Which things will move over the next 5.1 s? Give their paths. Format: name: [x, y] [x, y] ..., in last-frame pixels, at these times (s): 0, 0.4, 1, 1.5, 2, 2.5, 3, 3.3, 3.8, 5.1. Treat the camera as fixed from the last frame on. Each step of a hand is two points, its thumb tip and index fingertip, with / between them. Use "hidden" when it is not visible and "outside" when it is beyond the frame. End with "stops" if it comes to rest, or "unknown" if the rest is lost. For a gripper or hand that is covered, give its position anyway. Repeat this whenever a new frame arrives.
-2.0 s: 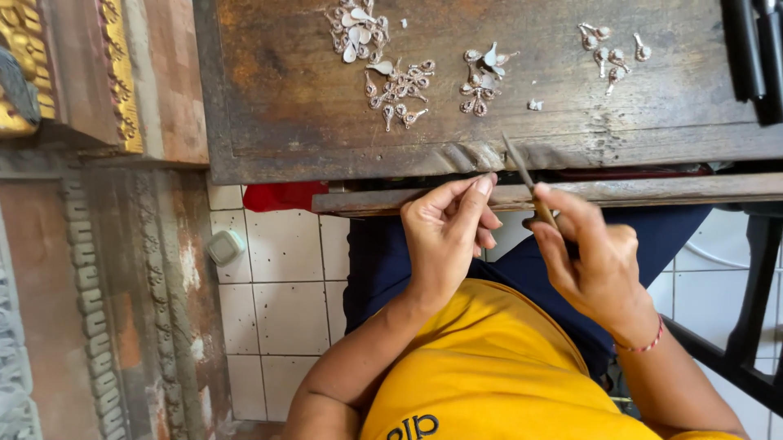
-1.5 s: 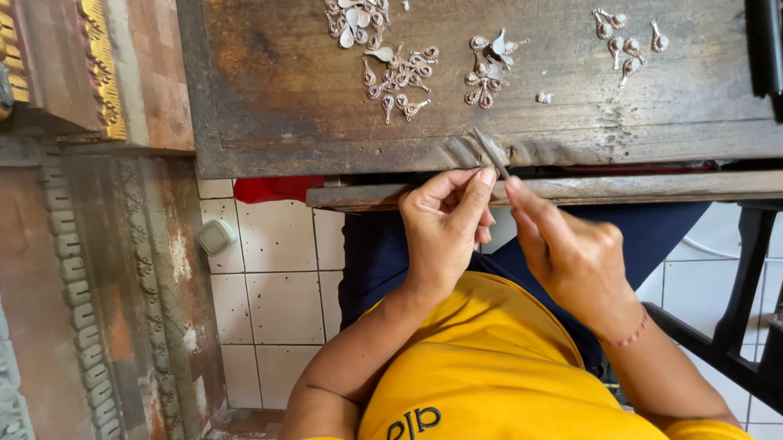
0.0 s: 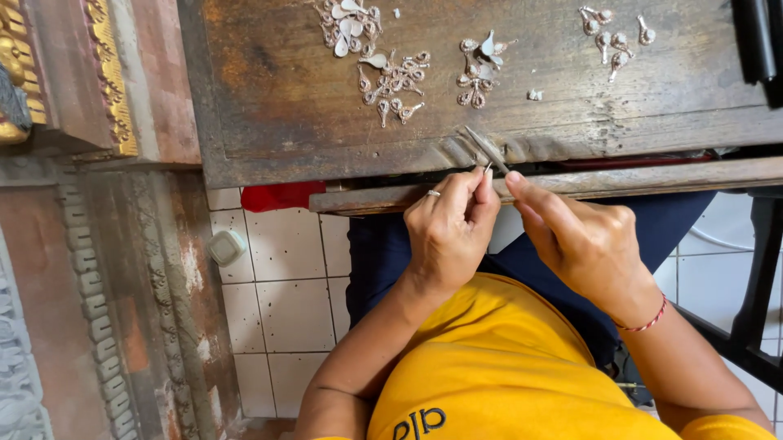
needle file with wooden handle: [516, 185] [509, 181] [532, 197] [537, 207] [547, 171] [544, 208] [514, 171] [568, 181] [587, 197] [604, 173]
small silver teardrop jewelry piece: [487, 169] [486, 169] [489, 167] [486, 166] [489, 168] [494, 161] [492, 163] [505, 175] [534, 213] [529, 190]
left hand: [484, 178]/[483, 181] [485, 178]/[486, 180] [487, 173]/[486, 178] [483, 174]/[481, 189] [483, 175]/[493, 182] [489, 169]/[501, 179] [490, 170]/[498, 181] [499, 186]/[512, 194] [527, 217]/[536, 235] [531, 197]/[531, 183]
right hand: [527, 202]/[516, 180] [528, 210]/[512, 184] [546, 217]/[531, 193] [549, 239]/[537, 207] [554, 198]/[553, 159] [554, 234]/[550, 208] [527, 203]/[518, 169] [535, 195]/[540, 148] [551, 208]/[541, 194] [551, 184]/[550, 182]

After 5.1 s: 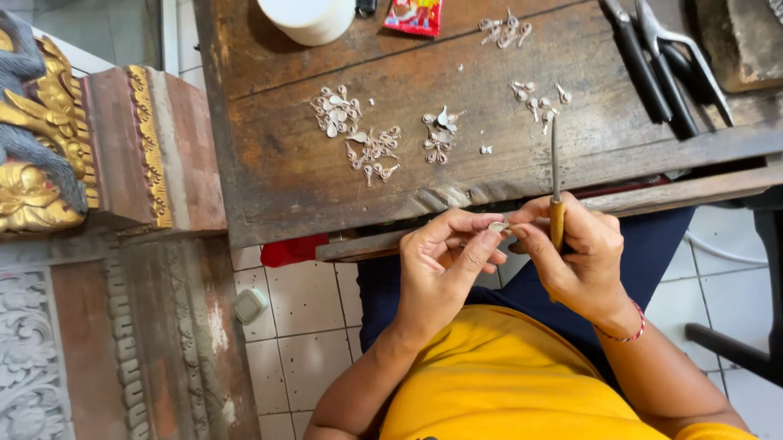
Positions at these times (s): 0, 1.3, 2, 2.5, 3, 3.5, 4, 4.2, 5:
needle file with wooden handle: [557, 208] [521, 241] [503, 248] [509, 250] [521, 231] [502, 234] [493, 257] [492, 267] [476, 226]
small silver teardrop jewelry piece: [497, 227] [464, 210] [462, 212] [464, 211] [476, 233] [464, 238] [457, 211] stops
left hand: [497, 234]/[498, 222] [459, 217]/[461, 222] [454, 217]/[457, 237] [457, 217]/[459, 236] [471, 237]/[466, 250] [462, 244]/[461, 244] [453, 215]/[456, 225] [457, 214]/[456, 233] [457, 224]/[455, 238]
right hand: [516, 221]/[514, 219] [521, 257]/[513, 226] [517, 278]/[500, 244] [524, 282]/[508, 247] [498, 238]/[498, 211] [477, 240]/[476, 237] [499, 273]/[489, 245] [501, 283]/[487, 259] [490, 255]/[471, 217]

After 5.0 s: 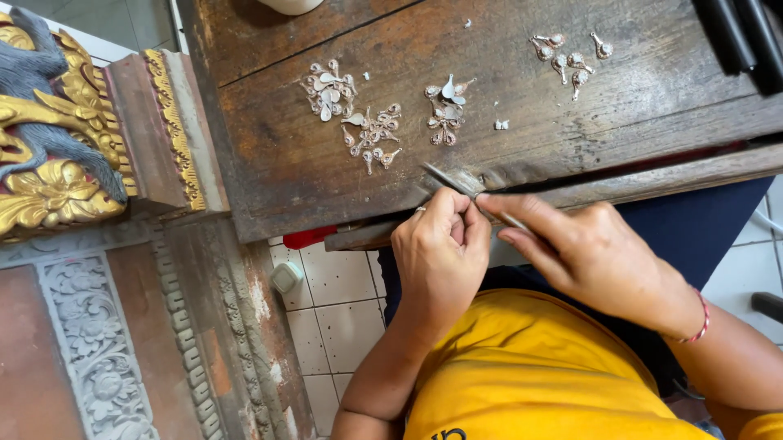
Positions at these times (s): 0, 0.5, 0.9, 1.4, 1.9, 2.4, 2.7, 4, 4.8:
needle file with wooden handle: [492, 210] [524, 201] [540, 227] [499, 207] [575, 204] [597, 194] [620, 196] [589, 225] [587, 195]
small silver teardrop jewelry piece: [473, 199] [486, 220] [476, 196] [474, 197] [508, 219] [523, 206] [508, 205] [515, 215] [536, 209]
left hand: [470, 208]/[466, 226] [484, 227]/[478, 223] [472, 205]/[475, 213] [472, 204]/[475, 218] [505, 225]/[508, 220] [526, 214]/[528, 200] [505, 209]/[506, 202] [497, 222]/[511, 204] [537, 220]/[532, 199]
right hand: [508, 242]/[486, 200] [503, 213]/[495, 210] [540, 238]/[535, 196] [500, 226]/[478, 193] [528, 214]/[524, 203] [538, 213]/[540, 205] [563, 207]/[563, 188] [531, 224]/[536, 212] [551, 210]/[543, 213]

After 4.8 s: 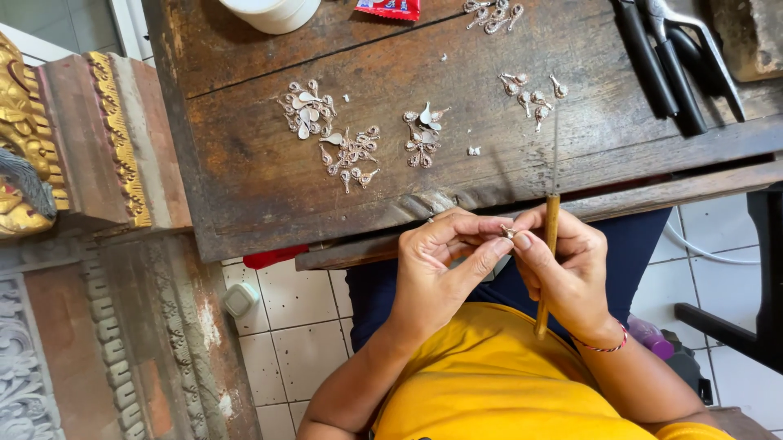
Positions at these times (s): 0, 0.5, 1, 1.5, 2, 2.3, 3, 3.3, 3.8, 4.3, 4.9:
needle file with wooden handle: [552, 220] [560, 222] [563, 233] [564, 227] [563, 225] [552, 224] [516, 255] [512, 262] [503, 232] [489, 226] [569, 173]
small silver teardrop jewelry piece: [508, 232] [510, 236] [510, 237] [506, 237] [504, 236] [497, 237] [456, 216] [455, 216] [456, 215] [455, 214] [470, 213]
left hand: [510, 243]/[505, 223] [512, 245]/[509, 227] [506, 246]/[500, 233] [509, 247]/[502, 230] [502, 249]/[496, 235] [495, 248]/[485, 238] [452, 224]/[449, 224] [451, 225]/[450, 223] [452, 224]/[451, 219] [451, 224]/[450, 219] [465, 229]/[470, 201]
right hand: [520, 234]/[513, 236] [518, 233]/[518, 230] [516, 231]/[521, 226] [518, 230]/[523, 227] [520, 229]/[523, 222] [511, 230]/[510, 223] [525, 286]/[518, 248] [524, 292]/[510, 253] [515, 263]/[504, 226] [509, 244]/[485, 223] [563, 190]/[572, 150]

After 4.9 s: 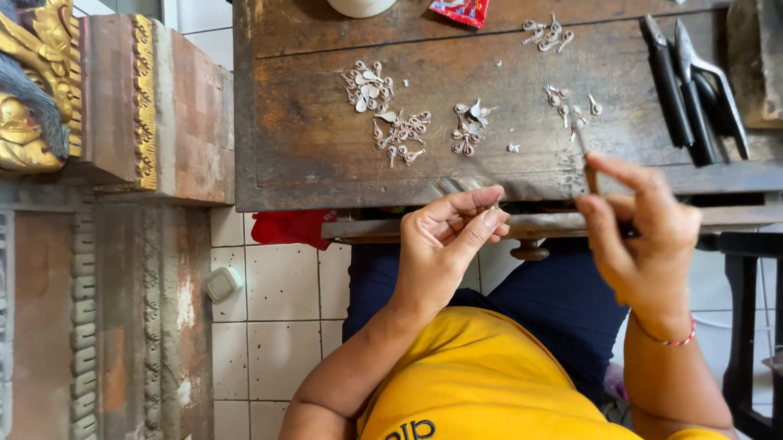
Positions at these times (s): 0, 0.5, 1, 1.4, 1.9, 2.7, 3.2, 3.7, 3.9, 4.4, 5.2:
needle file with wooden handle: [592, 181] [669, 110] [650, 114] [647, 115] [648, 118] [687, 124] [661, 211] [564, 282] [560, 262] [540, 247] [518, 258]
small silver teardrop jewelry piece: [494, 208] [502, 163] [509, 165] [501, 166] [472, 137] [483, 136] stops
small silver teardrop jewelry piece: [579, 123] [579, 123] [579, 123] [579, 123] [579, 123] hidden hidden [514, 266] [512, 259] [499, 257] [477, 203]
left hand: [493, 215]/[499, 194] [498, 180]/[503, 152] [511, 165]/[511, 156] [496, 161]/[517, 150] [469, 137]/[476, 125] [584, 144]/[581, 135] [584, 223]/[605, 193] [503, 265]/[498, 257] [503, 259]/[501, 258] [488, 255]/[487, 251] [474, 209]/[476, 210]
right hand: [584, 196]/[598, 160] [667, 112]/[680, 83] [644, 124]/[660, 91] [640, 123]/[656, 89] [640, 125]/[656, 91] [686, 140]/[703, 112] [716, 176]/[676, 212] [519, 275]/[532, 273] [526, 260]/[530, 267] [515, 253]/[515, 263] [519, 283]/[518, 251]

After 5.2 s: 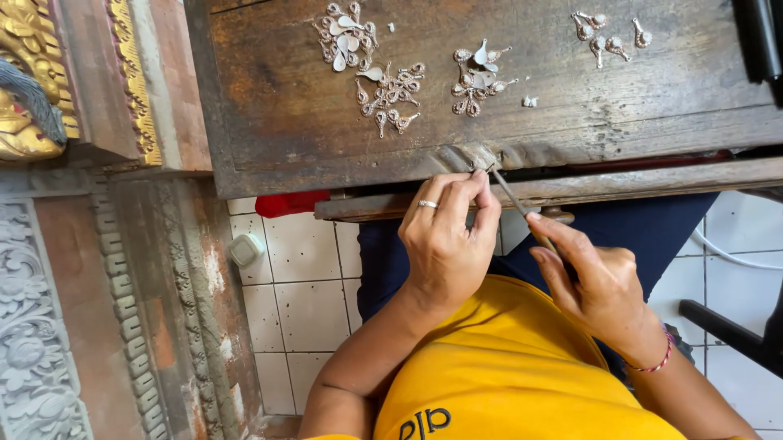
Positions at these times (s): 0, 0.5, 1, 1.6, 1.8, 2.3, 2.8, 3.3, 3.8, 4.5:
needle file with wooden handle: [536, 226] [541, 182] [512, 175] [528, 198] [529, 194] [522, 193] [515, 215] [514, 199] [527, 229] [523, 173]
left hand: [481, 179]/[483, 181] [478, 173]/[479, 199] [478, 174]/[480, 195] [476, 177]/[483, 190] [476, 178]/[482, 195] [479, 181]/[481, 181] [479, 178]/[484, 194] [477, 172]/[480, 198] [476, 171]/[475, 207] [474, 173]/[471, 210]
right hand: [538, 254]/[537, 219] [543, 209]/[545, 177] [524, 208]/[512, 169] [538, 231]/[524, 193] [536, 229]/[523, 194] [533, 216]/[523, 189] [524, 247]/[515, 211] [525, 225]/[513, 197] [534, 263]/[527, 224] [531, 199]/[523, 165]

